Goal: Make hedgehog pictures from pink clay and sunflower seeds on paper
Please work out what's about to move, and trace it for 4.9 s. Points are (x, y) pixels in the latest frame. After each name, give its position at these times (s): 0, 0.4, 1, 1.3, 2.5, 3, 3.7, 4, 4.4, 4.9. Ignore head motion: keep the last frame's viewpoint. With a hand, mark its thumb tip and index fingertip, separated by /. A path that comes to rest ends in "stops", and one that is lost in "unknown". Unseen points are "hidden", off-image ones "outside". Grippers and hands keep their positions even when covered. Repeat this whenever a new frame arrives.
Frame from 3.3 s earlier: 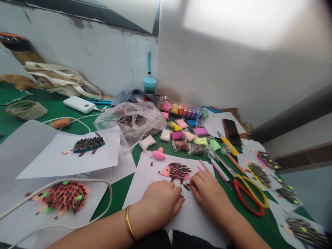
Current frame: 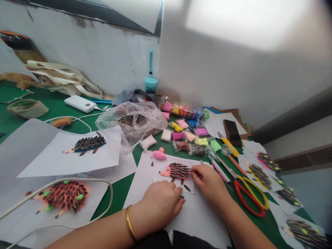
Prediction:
sunflower seed: (187, 188) (187, 188) (187, 188) (187, 187) (188, 177) (188, 177) (188, 177) (188, 177) (188, 177) hidden
right hand: (193, 172)/(191, 175) (192, 171)/(189, 175) (195, 172)/(191, 172) (191, 187)/(191, 187) (193, 178)/(189, 179) (191, 178)/(187, 179) (196, 181)/(194, 180) (192, 180)/(188, 177) (191, 180)/(188, 177) (190, 179)/(185, 175)

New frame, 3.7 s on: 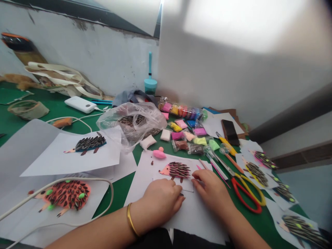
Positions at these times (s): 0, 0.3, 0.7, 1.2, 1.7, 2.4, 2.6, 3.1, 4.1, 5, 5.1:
left hand: (182, 199)/(178, 194) (182, 199)/(177, 195) (181, 198)/(177, 196) (181, 198)/(176, 196) (181, 198)/(177, 196) (181, 199)/(177, 196) (181, 199)/(177, 196) (181, 199)/(178, 196) (150, 150)/(155, 148) (173, 174)/(168, 177) (172, 171)/(168, 172)
right hand: (195, 179)/(193, 178) (191, 178)/(187, 176) (189, 178)/(187, 176) (189, 177)/(185, 174) (190, 177)/(185, 174) (191, 179)/(185, 174) (192, 176)/(186, 169) (195, 170)/(191, 167) (199, 166)/(194, 163) (196, 174)/(192, 173) (196, 174)/(192, 173)

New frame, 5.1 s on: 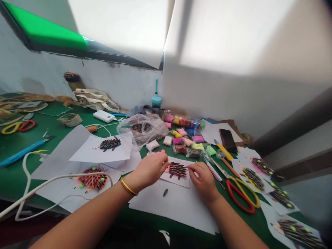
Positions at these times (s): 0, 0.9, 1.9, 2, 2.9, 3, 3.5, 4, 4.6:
pink clay lump: (161, 154) (161, 154) (161, 154) (163, 156) (174, 152) (178, 156) (173, 155) (163, 154) (168, 149)
small peach clay ball: (163, 151) (163, 151) (163, 151) (164, 151) (175, 145) (179, 149) (188, 156) (221, 144) hidden
left hand: (169, 164)/(166, 166) (140, 130)/(142, 129) (161, 148)/(158, 148) (163, 153)/(162, 154) (174, 148)/(177, 145) (178, 152)/(182, 149) (175, 149)/(176, 146) (168, 146)/(168, 145) (171, 151)/(169, 141)
right hand: (190, 170)/(187, 168) (190, 168)/(186, 168) (192, 167)/(188, 166) (193, 167)/(189, 166) (201, 162)/(199, 155) (194, 163)/(192, 152) (188, 154)/(185, 155) (224, 144)/(220, 141) (204, 150)/(203, 151)

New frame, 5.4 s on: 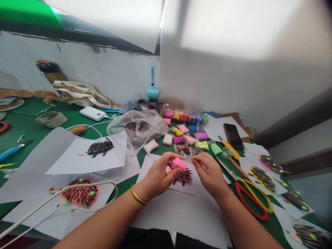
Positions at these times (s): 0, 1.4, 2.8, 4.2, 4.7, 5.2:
pink clay lump: (178, 165) (187, 185) (166, 149) (163, 150) stops
left hand: (181, 170)/(181, 159) (189, 185)/(192, 184) (164, 154)/(168, 148) (182, 175)/(186, 180) unknown
right hand: (193, 161)/(191, 161) (188, 165)/(192, 166) (207, 153)/(208, 156) (202, 158)/(198, 158) (202, 173)/(197, 164) (196, 165)/(191, 163)

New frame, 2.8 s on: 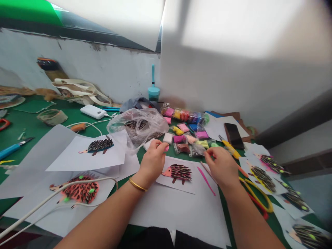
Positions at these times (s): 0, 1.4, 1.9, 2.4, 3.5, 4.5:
card with pink clay hedgehog: (177, 174) (177, 174) (177, 174) (177, 174) (179, 177) (194, 186)
left hand: (164, 153)/(168, 147) (181, 173)/(186, 178) unknown
right hand: (207, 152)/(207, 155) (202, 158)/(198, 157) (202, 172)/(196, 163) (196, 164)/(190, 162) (195, 165)/(190, 163) (203, 173)/(205, 175)

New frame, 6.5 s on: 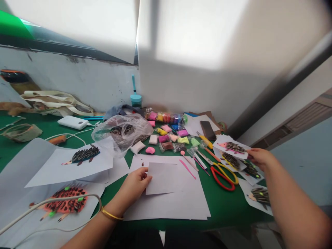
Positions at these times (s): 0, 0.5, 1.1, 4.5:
small blank white card: (161, 178) (162, 178) (168, 181) (166, 186)
left hand: (151, 176)/(151, 173) (151, 176)/(152, 173) (154, 180)/(156, 175) (156, 209)/(166, 198)
right hand: (246, 147)/(244, 148) (244, 147)/(246, 145) (187, 166)/(183, 158) unknown

